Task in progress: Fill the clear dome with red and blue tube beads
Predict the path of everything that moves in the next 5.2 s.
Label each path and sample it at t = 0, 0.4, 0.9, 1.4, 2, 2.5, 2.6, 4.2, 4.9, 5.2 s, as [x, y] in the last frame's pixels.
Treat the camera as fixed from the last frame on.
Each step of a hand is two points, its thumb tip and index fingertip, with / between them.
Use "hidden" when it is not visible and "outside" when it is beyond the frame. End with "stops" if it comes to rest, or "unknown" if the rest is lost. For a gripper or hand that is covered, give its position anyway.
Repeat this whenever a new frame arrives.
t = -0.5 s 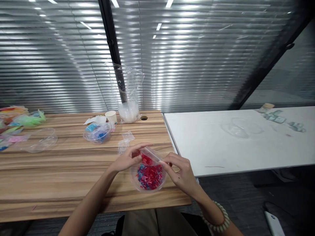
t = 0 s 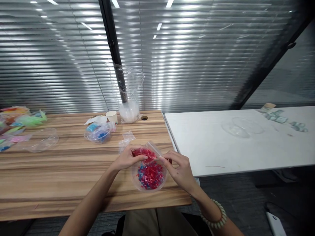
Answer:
small zip bag of red beads: [147, 154] [125, 135] [119, 138] [111, 142] stops
clear plastic dome: [150, 172] [150, 170] [150, 173] [153, 155] [156, 147] [156, 146] [155, 148] [152, 155] stops
bunch of red and blue tube beads: [151, 176] [151, 175] [151, 177] [155, 158] [155, 150] [156, 150] [155, 152] [149, 161] stops
small empty clear bag: [128, 137] [128, 137] [129, 136] hidden hidden hidden hidden [120, 147] stops
left hand: [148, 157]/[150, 156] [125, 132]/[122, 128] [130, 139]/[128, 131] [130, 142]/[130, 137] [134, 136]/[137, 135] [133, 135]/[136, 135] [132, 134]/[137, 134] [143, 147]/[147, 139] stops
right hand: [163, 158]/[160, 162] [162, 160]/[158, 153] [162, 163]/[158, 165] [166, 157]/[161, 154] [170, 151]/[166, 147] [169, 148]/[167, 146] [167, 150]/[164, 149] [153, 167]/[143, 156] unknown

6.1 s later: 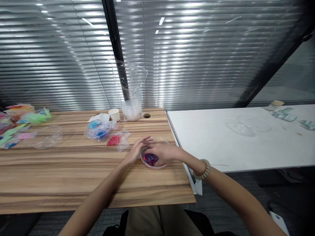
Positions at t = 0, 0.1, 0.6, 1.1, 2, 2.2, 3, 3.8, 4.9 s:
small zip bag of red beads: [115, 140] [115, 140] [115, 140] [115, 140] [115, 140] [115, 140] [115, 140] [115, 140] [103, 143]
clear plastic dome: [155, 153] [155, 153] [156, 154] [156, 154] [155, 154] [155, 154] [148, 147] [144, 136] [147, 130]
bunch of red and blue tube beads: [151, 159] [150, 160] [157, 160] [156, 159] [155, 158] [153, 156] [148, 150] [143, 137] [147, 131]
left hand: [146, 144]/[151, 137] [145, 143]/[151, 137] [146, 144]/[151, 138] [146, 144]/[152, 138] [145, 145]/[151, 138] [145, 143]/[151, 137] [138, 138]/[143, 130] [135, 135]/[135, 126] [126, 138]/[123, 134]
right hand: [153, 165]/[143, 156] [152, 166]/[143, 159] [155, 154]/[150, 161] unknown

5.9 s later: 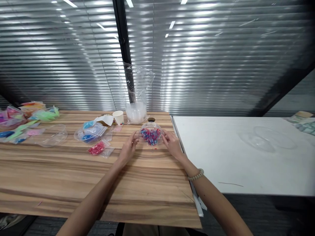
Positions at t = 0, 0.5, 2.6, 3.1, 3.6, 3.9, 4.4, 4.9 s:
clear plastic dome: [151, 133] [150, 135] [166, 130] stops
bunch of red and blue tube beads: [151, 136] [149, 144] [150, 147] [147, 147] [148, 153] [150, 153] [151, 160] [151, 162]
left hand: [138, 140]/[137, 132] [137, 141]/[137, 138] [146, 154]/[143, 138] [147, 136]/[147, 131] [149, 147]/[154, 143] [144, 142]/[148, 145] [151, 155]/[151, 145] [152, 159]/[147, 144]
right hand: [163, 136]/[160, 130] [162, 138]/[160, 134] [176, 126]/[177, 131] [156, 149]/[160, 141] [150, 143]/[150, 138] [153, 140]/[153, 135] [150, 152]/[147, 143] [150, 160]/[145, 148]

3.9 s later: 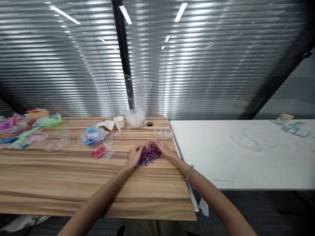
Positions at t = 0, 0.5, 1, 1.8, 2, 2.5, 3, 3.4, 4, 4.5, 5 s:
clear plastic dome: [163, 133] [163, 133] [163, 133] [163, 132] [163, 132] [160, 128] [160, 128] [161, 128] [159, 129] [158, 129] [148, 135]
bunch of red and blue tube beads: [149, 155] [150, 161] [150, 162] [151, 159] [151, 161] [148, 160] stops
left hand: [143, 145]/[147, 147] [150, 157]/[150, 147] [151, 160]/[146, 147] [155, 169]/[158, 154] [151, 162]/[155, 148] [140, 145]/[141, 147] [142, 145]/[143, 148] [141, 145]/[141, 146] [141, 147]/[141, 148] [141, 146]/[140, 148] [137, 143]/[138, 143]
right hand: [151, 142]/[152, 138] [149, 154]/[146, 146] [149, 161]/[145, 150] [170, 134]/[170, 131] [170, 134]/[169, 134] [165, 135]/[164, 135] [165, 137]/[164, 136] [166, 137]/[165, 136] [165, 136]/[163, 135] [164, 137]/[163, 135] [157, 143]/[155, 141]

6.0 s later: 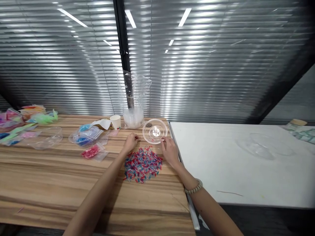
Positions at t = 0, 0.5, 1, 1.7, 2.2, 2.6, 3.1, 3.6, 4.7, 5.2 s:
clear plastic dome: [155, 132] [146, 136] [149, 135] [149, 135] [149, 136] [148, 136] [145, 137] [151, 133] [145, 137] [150, 133]
left hand: [140, 139]/[139, 140] [142, 141]/[143, 141] [131, 148]/[133, 149] [132, 153]/[134, 153] [131, 152]/[133, 154] [130, 152]/[132, 153] [138, 145]/[139, 145] [135, 149]/[134, 151] [138, 146]/[140, 143] [136, 148]/[137, 150]
right hand: [163, 141]/[160, 139] [157, 144]/[154, 143] [159, 143]/[156, 141] [159, 143]/[156, 142] [159, 143]/[156, 141] [158, 143]/[156, 142] [156, 145]/[154, 143] [160, 142]/[158, 140] [156, 145]/[153, 144] [159, 142]/[157, 140]

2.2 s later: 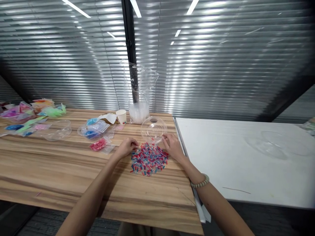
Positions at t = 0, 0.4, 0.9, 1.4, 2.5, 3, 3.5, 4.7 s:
left hand: [136, 146]/[138, 148] [135, 146]/[138, 147] [143, 139]/[145, 139] [140, 144]/[139, 145] [144, 140]/[146, 138] [141, 143]/[142, 144] [141, 143]/[142, 145] [143, 137]/[141, 136]

